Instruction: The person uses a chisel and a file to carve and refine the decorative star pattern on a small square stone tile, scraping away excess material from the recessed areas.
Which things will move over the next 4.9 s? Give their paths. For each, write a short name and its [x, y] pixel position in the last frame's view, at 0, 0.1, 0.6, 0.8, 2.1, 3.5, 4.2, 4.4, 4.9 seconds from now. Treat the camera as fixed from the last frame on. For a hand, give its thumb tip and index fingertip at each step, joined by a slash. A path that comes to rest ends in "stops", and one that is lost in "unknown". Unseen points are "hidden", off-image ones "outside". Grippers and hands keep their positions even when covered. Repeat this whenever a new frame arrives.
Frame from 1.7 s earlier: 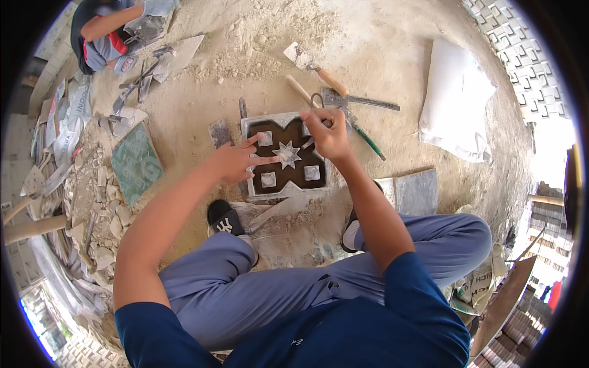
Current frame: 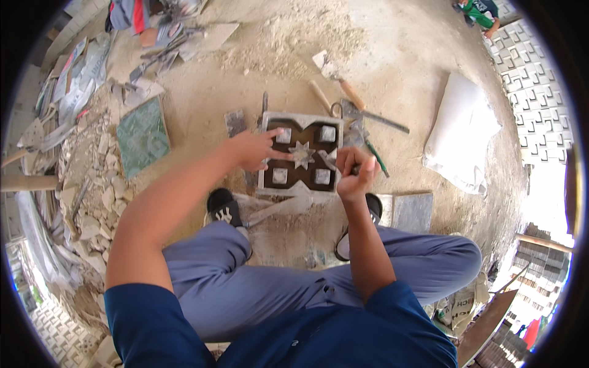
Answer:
right hand: [371, 159]/[348, 174] [345, 149]/[337, 167] [385, 136]/[357, 159] [380, 136]/[355, 158] [380, 145]/[351, 159] [331, 148]/[333, 163] [368, 141]/[345, 164] [370, 139]/[347, 163] [363, 139]/[351, 163]

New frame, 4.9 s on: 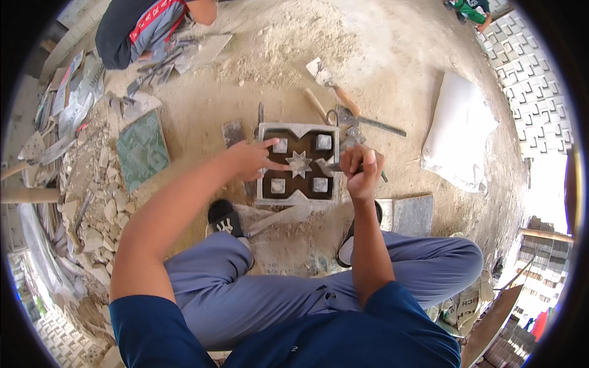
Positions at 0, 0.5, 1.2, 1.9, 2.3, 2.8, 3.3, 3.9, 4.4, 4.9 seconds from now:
metal chisel-like tamping tool: [335, 167] [334, 164] [333, 164] [330, 159] [334, 171] [327, 176] [322, 168] [320, 169] [323, 172] [329, 169]
right hand: [360, 143]/[349, 168] [360, 137]/[351, 164] [344, 146]/[339, 165] [373, 130]/[349, 150] [382, 147]/[356, 169] [360, 166]/[349, 182] [342, 153]/[336, 172] [342, 152]/[337, 168] [345, 153]/[339, 171] [368, 148]/[354, 169]

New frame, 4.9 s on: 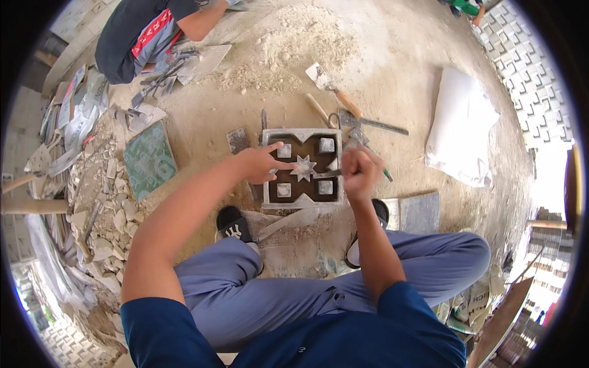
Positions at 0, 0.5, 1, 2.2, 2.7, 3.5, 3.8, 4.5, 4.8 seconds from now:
metal chisel-like tamping tool: [334, 173] [351, 186] [331, 194] [323, 183] [323, 182] [324, 183] [325, 181] [315, 187] [306, 187]
left hand: [272, 177]/[296, 168] [271, 180]/[296, 170] [266, 187]/[291, 176] [269, 213]/[292, 188] [304, 204]/[300, 160] unknown
right hand: [371, 151]/[359, 172] [436, 183]/[395, 195] [351, 185]/[335, 197] [347, 167]/[342, 187] [321, 169]/[329, 186] [334, 168]/[333, 190] [335, 164]/[335, 185] [323, 187]/[327, 198] [293, 202]/[311, 213]

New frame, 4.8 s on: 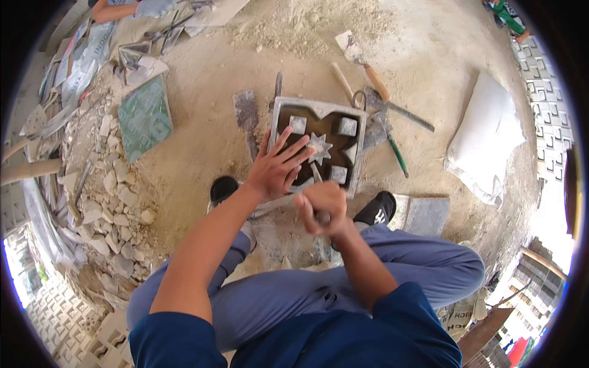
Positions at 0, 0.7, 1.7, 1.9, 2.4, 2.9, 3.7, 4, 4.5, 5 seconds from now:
metal chisel-like tamping tool: [318, 180] [325, 170] [324, 176] [325, 176] [325, 175] [309, 179] [296, 186] [312, 187] [313, 175] [319, 173]
left hand: [299, 166]/[315, 150] [297, 168]/[315, 152] [298, 164]/[311, 142] [298, 162]/[309, 138] unknown
right hand: [300, 196]/[320, 212] [326, 185]/[335, 201] [336, 179]/[344, 192] [372, 182]/[350, 187] [362, 173]/[346, 176] [363, 171]/[341, 191] [327, 187]/[328, 200] [354, 172]/[344, 196] [341, 165]/[335, 184] [373, 166]/[346, 188]

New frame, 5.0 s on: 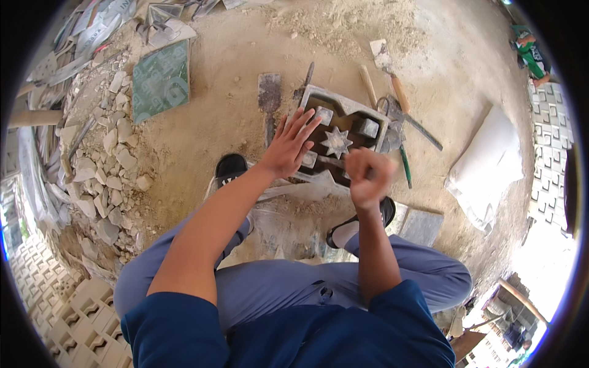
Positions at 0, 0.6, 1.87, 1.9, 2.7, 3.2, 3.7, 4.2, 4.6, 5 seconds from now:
metal chisel-like tamping tool: [341, 163] [339, 164] [342, 175] [344, 177] [311, 163] [320, 155] [319, 154] [321, 162] [321, 174] [325, 157]
left hand: [310, 142]/[317, 118] [312, 145]/[316, 118] [303, 131]/[299, 106] [303, 131]/[299, 106] unknown
right hand: [396, 163]/[363, 182] [352, 148]/[349, 172] [379, 186]/[362, 199] [385, 188]/[366, 201] [310, 193]/[327, 193] [352, 179]/[340, 193] [356, 167]/[342, 186] [355, 181]/[342, 195] [349, 211]/[340, 218] [343, 178]/[338, 190]

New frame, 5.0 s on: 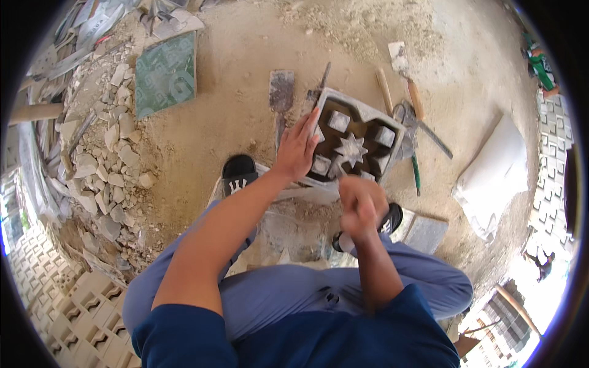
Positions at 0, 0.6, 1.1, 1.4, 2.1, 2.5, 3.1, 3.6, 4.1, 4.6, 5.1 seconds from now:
metal chisel-like tamping tool: [341, 175] [341, 181] [347, 182] [342, 172] [344, 175] [365, 194] [339, 173] [319, 160] [319, 164] [320, 164] [329, 170]
right hand: [361, 200]/[352, 208] [367, 198]/[356, 209] [377, 202]/[361, 213] [372, 188]/[359, 201] [383, 188]/[363, 199] [442, 228]/[398, 217] [417, 185]/[374, 202] [357, 159]/[346, 176] [322, 151]/[334, 171] [330, 150]/[337, 169] [340, 161]/[346, 184]

